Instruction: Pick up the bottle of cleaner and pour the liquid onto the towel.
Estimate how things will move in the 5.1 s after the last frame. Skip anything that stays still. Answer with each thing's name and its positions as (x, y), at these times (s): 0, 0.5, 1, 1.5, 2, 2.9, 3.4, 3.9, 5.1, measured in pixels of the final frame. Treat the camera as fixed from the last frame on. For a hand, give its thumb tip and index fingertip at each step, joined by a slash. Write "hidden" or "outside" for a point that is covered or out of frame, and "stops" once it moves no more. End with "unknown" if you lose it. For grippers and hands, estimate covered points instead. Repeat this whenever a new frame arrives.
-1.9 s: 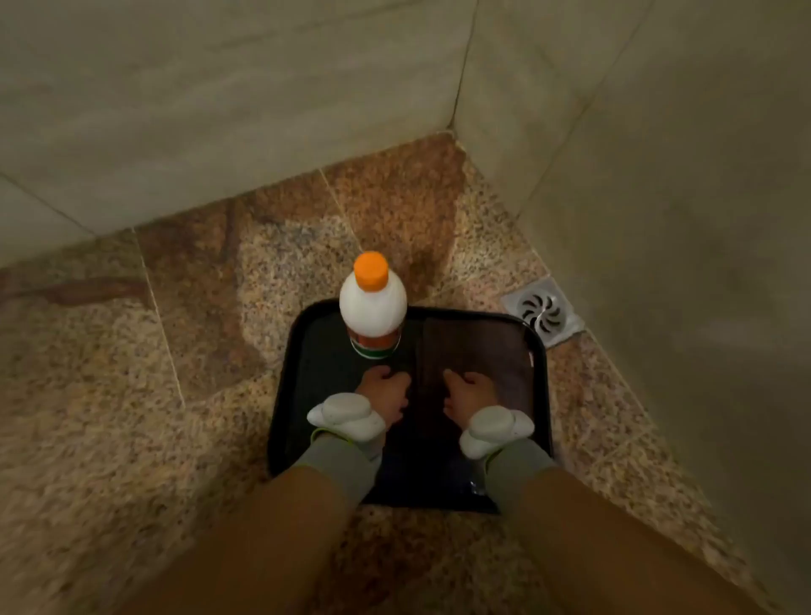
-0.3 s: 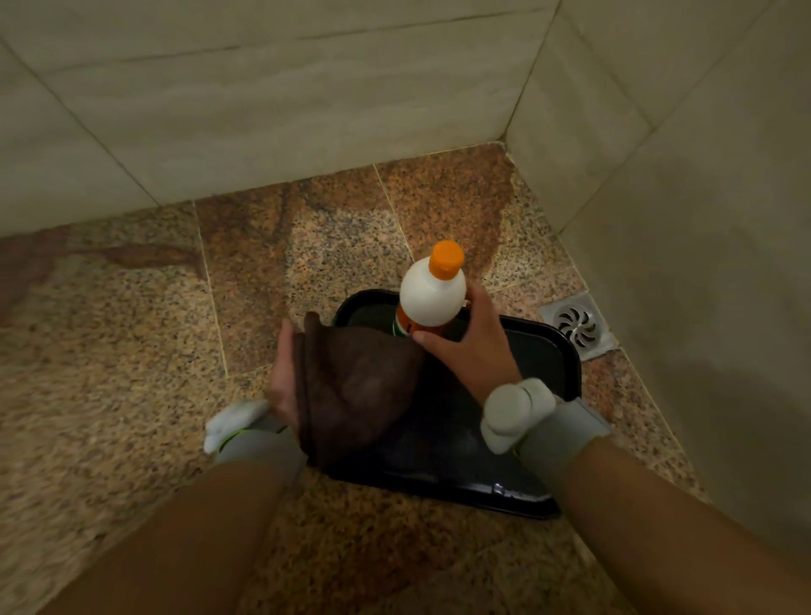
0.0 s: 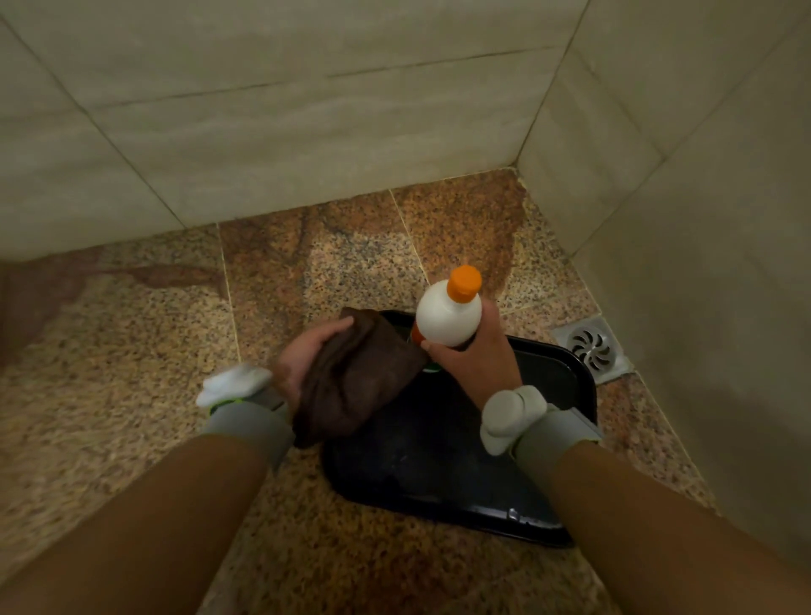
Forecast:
white cleaner bottle with orange cap: (447, 316) (478, 357) (480, 369) (507, 372) (552, 375) (532, 356) (517, 351) (502, 347) (502, 330)
dark brown towel: (356, 374) (424, 337) (422, 343) (403, 315) (409, 317) hidden hidden (461, 370) (417, 315)
left hand: (359, 328)/(380, 340) (473, 274)/(473, 270) (486, 295)/(483, 268) (406, 244)/(450, 268) (374, 298)/(412, 278) unknown
right hand: (420, 343)/(463, 289) (448, 361)/(472, 308) (455, 376)/(477, 320) (480, 381)/(516, 324) (514, 389)/(542, 317) (539, 379)/(517, 301) unknown

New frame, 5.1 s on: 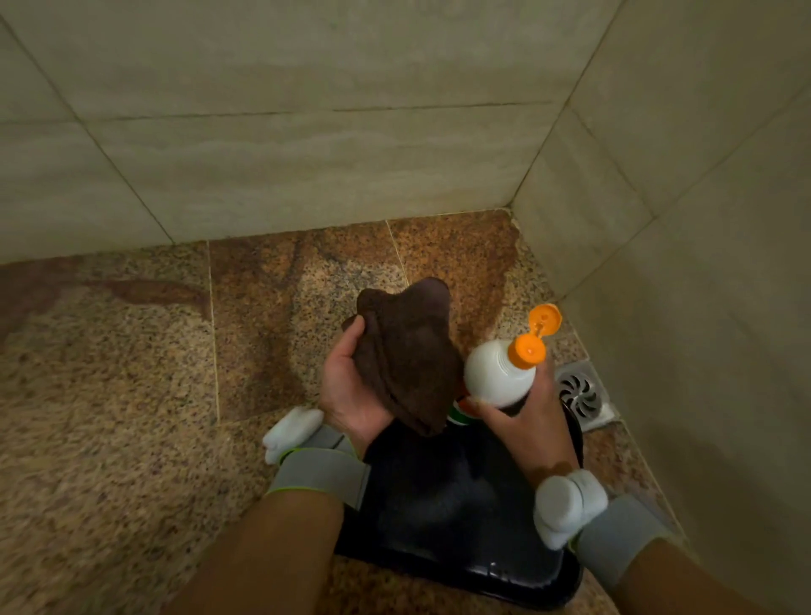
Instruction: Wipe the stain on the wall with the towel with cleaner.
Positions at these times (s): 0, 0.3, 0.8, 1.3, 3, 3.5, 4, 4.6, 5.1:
left hand: (370, 318)/(418, 311) (362, 313)/(414, 308) (360, 310)/(423, 304) (355, 309)/(421, 303) unknown
right hand: (463, 398)/(509, 342) (494, 377)/(550, 312) (511, 362)/(525, 338) (528, 340)/(518, 327) unknown

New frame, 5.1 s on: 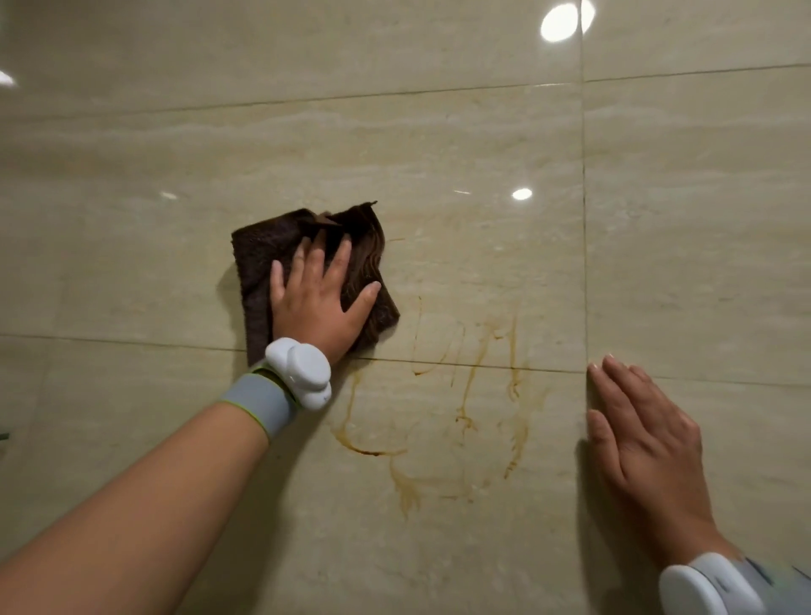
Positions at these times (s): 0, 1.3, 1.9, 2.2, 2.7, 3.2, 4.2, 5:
dark brown towel: (314, 279) (360, 442) (383, 305) (395, 376) (406, 375) (258, 376) (410, 341) (458, 404)
left hand: (371, 279)/(339, 236) (412, 473)/(402, 412) (442, 317)/(418, 264) (441, 408)/(434, 353) (463, 416)/(451, 347) (307, 367)/(257, 330) (454, 356)/(427, 306) (492, 450)/(496, 378)
right hand: (592, 408)/(593, 370) (599, 381)/(590, 333) (599, 384)/(590, 335) (598, 386)/(590, 335) (600, 385)/(592, 334) (602, 388)/(591, 337) (591, 379)/(589, 332) (594, 384)/(589, 336)

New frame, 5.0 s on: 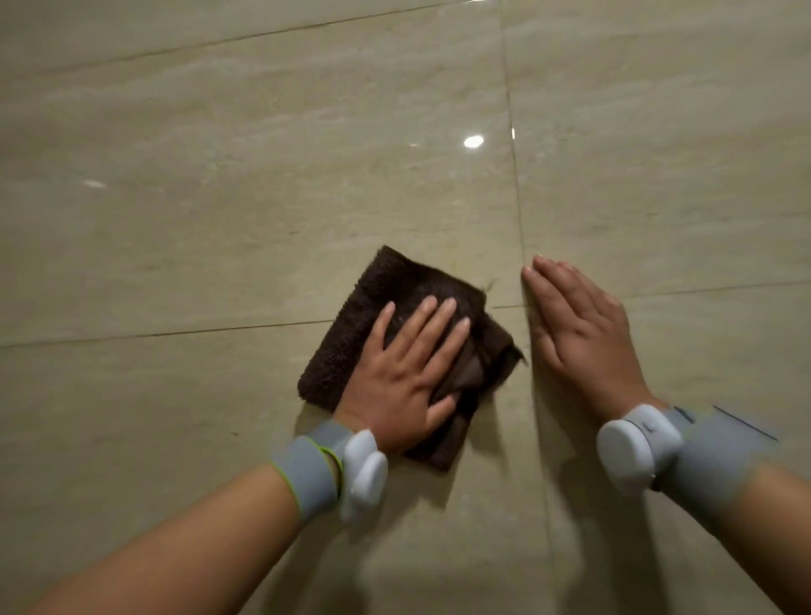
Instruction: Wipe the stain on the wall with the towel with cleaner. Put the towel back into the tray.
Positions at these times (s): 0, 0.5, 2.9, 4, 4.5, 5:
dark brown towel: (411, 355) (417, 331) hidden outside outside outside
left hand: (447, 394)/(446, 325) (455, 369)/(456, 300) unknown

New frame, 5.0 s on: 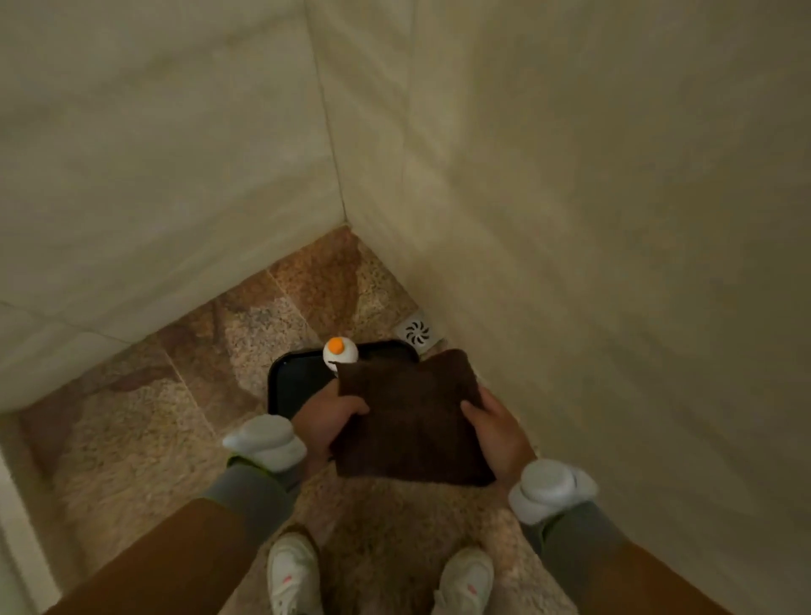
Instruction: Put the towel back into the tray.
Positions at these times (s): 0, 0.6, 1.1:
dark brown towel: (411, 418) (390, 415) (388, 412)
left hand: (368, 403)/(364, 372) (367, 414)/(363, 391) (363, 415)/(360, 396)
right hand: (459, 398)/(454, 379) (420, 399)/(424, 388) (415, 410)/(415, 397)

